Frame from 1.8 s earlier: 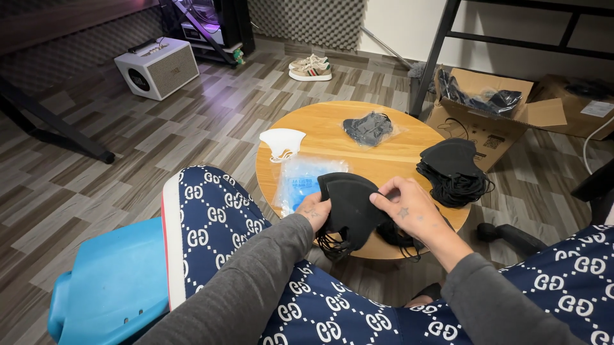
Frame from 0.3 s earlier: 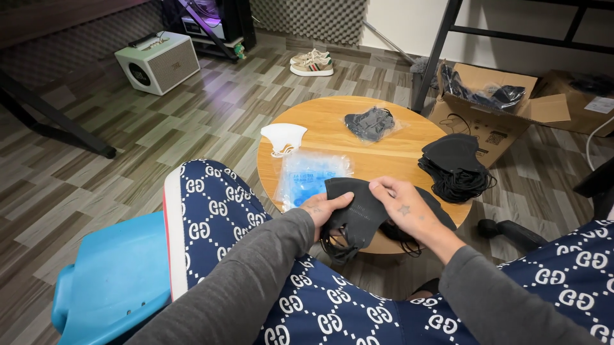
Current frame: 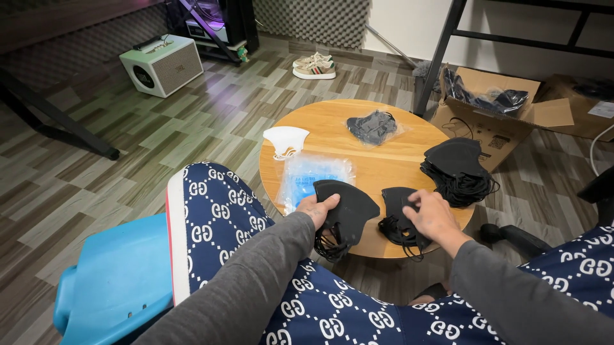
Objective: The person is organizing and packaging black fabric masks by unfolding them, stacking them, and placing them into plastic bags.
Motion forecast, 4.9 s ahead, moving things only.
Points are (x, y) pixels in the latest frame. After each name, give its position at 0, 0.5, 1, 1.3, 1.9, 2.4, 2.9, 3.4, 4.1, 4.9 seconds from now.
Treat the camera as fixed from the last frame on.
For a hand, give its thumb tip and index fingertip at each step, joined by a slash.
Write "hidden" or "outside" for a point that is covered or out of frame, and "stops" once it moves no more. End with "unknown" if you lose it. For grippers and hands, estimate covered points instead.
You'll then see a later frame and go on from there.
stack of black masks: (345, 211) (345, 209) (345, 210) (343, 209) (337, 196) (352, 210) (363, 208) (358, 210) (348, 207) (348, 208)
black fabric mask: (400, 204) (404, 205) (411, 212) (421, 212) (370, 213) (363, 207) hidden hidden hidden hidden
left hand: (340, 194)/(333, 199) (341, 193)/(335, 199) (341, 193)/(336, 199) (339, 193)/(335, 199) (356, 185)/(350, 191) (358, 177)/(357, 191) (348, 174)/(347, 179) (336, 167)/(347, 172) (343, 193)/(335, 197) (341, 193)/(336, 197)
right hand: (405, 209)/(410, 200) (412, 217)/(426, 195) (427, 205)/(428, 201) (434, 193)/(432, 187) (370, 192)/(370, 187) (365, 186)/(370, 181) (379, 183)/(373, 191) (375, 187)/(366, 192) (408, 217)/(418, 200) (419, 212)/(434, 195)

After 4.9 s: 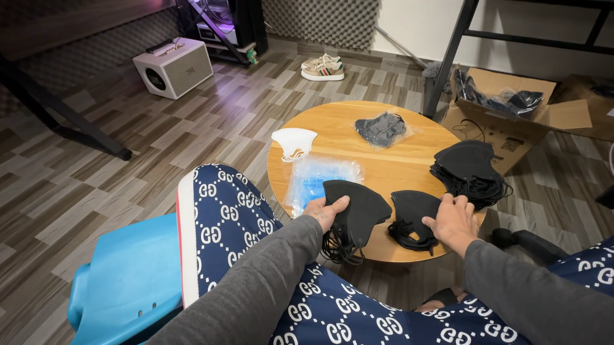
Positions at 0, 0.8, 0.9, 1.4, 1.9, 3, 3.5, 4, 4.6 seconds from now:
stack of black masks: (355, 211) (352, 206) (353, 206) (361, 211) (371, 210) (356, 210) (359, 210) (358, 207) (362, 203)
black fabric mask: (415, 209) (430, 201) (420, 213) (368, 206) hidden hidden hidden hidden hidden
black fabric mask: hidden hidden hidden hidden hidden (413, 211) (416, 211) (431, 202) (371, 209)
left hand: (349, 195)/(343, 199) (349, 192)/(344, 197) (349, 191)/(346, 196) (366, 192)/(366, 201) (369, 185)/(364, 190) (359, 201)/(350, 202) (360, 200)/(351, 200) (357, 198)/(353, 199) (367, 195)/(365, 202)
right hand: (428, 216)/(444, 198) (454, 187)/(451, 179) (437, 194)/(428, 191) (391, 201)/(397, 194) (388, 192)/(382, 197) (422, 198)/(426, 194) (433, 220)/(444, 202) (455, 197)/(455, 193) (397, 207)/(394, 203)

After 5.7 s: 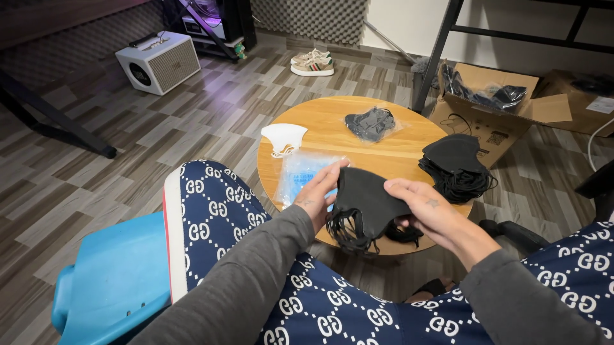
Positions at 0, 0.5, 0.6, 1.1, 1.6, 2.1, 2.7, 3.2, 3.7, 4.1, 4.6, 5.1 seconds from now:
stack of black masks: (366, 202) (363, 206) (361, 210) (352, 208) (353, 210) (352, 208) (349, 205) (348, 204) (355, 206) (360, 204) stops
black fabric mask: hidden hidden hidden (402, 200) (403, 202) (407, 200) (425, 194) (365, 202) (359, 202) hidden hidden hidden
left hand: (340, 164)/(347, 161) (358, 171)/(352, 187) (370, 192)/(362, 201) (350, 197)/(343, 200) (350, 198)/(345, 201) (348, 198)/(344, 201) (348, 193)/(342, 196) (354, 192)/(351, 195) (358, 192)/(356, 199) (360, 178)/(352, 184) (335, 167)/(345, 163) (364, 195)/(359, 201)
right hand: (389, 188)/(377, 194) (378, 183)/(370, 186) (376, 184)/(368, 186) (413, 213)/(422, 194) (413, 214)/(426, 191) (414, 213)/(434, 190) (450, 184)/(445, 183) (392, 190)/(385, 191) (379, 194)/(387, 194) (380, 190)/(384, 184) (382, 186)/(370, 190) (377, 182)/(371, 184)

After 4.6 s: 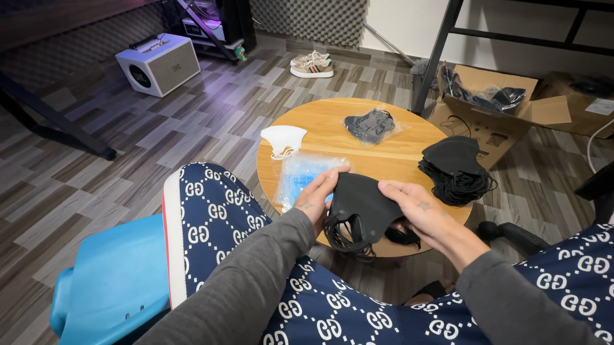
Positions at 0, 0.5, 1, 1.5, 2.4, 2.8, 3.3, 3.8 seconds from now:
stack of black masks: (363, 206) (362, 211) (348, 208) (348, 208) (342, 196) (354, 206) (363, 210) (367, 210)
black fabric mask: hidden hidden (407, 206) (411, 202) (387, 209) (360, 207) hidden hidden
left hand: (335, 170)/(345, 165) (364, 198)/(359, 204) (347, 196)/(338, 195) (348, 198)/(341, 198) (352, 191)/(346, 192) (352, 191)/(352, 195) (361, 176)/(352, 188) (342, 173)/(351, 171)
right hand: (382, 189)/(370, 193) (377, 185)/(371, 187) (421, 220)/(434, 200) (420, 220)/(443, 196) (413, 200)/(404, 196) (387, 198)/(389, 195) (388, 196)/(393, 189) (389, 193)/(374, 197)

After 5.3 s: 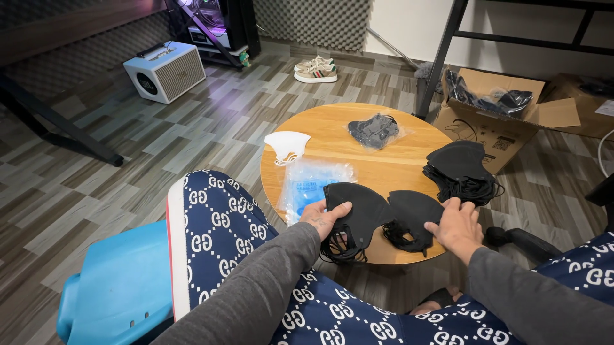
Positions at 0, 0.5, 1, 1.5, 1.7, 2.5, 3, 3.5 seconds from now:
stack of black masks: (356, 213) (356, 213) (353, 208) (357, 210) (361, 210) (370, 213) (368, 210) (352, 214)
black fabric mask: (414, 211) (421, 208) (432, 196) (368, 208) (367, 206) hidden hidden hidden
left hand: (350, 203)/(347, 205) (351, 203)/(347, 205) (346, 200)/(345, 199) (353, 193)/(350, 198) (357, 194)/(354, 199) (364, 184)/(359, 185) (353, 170)/(344, 184) (348, 203)/(344, 208)
right hand: (428, 223)/(447, 206) (445, 213)/(451, 206) (470, 194)/(461, 192) (400, 208)/(399, 203) (400, 207)/(405, 200) (391, 194)/(385, 200) (389, 196)/(380, 198) (419, 217)/(428, 207)

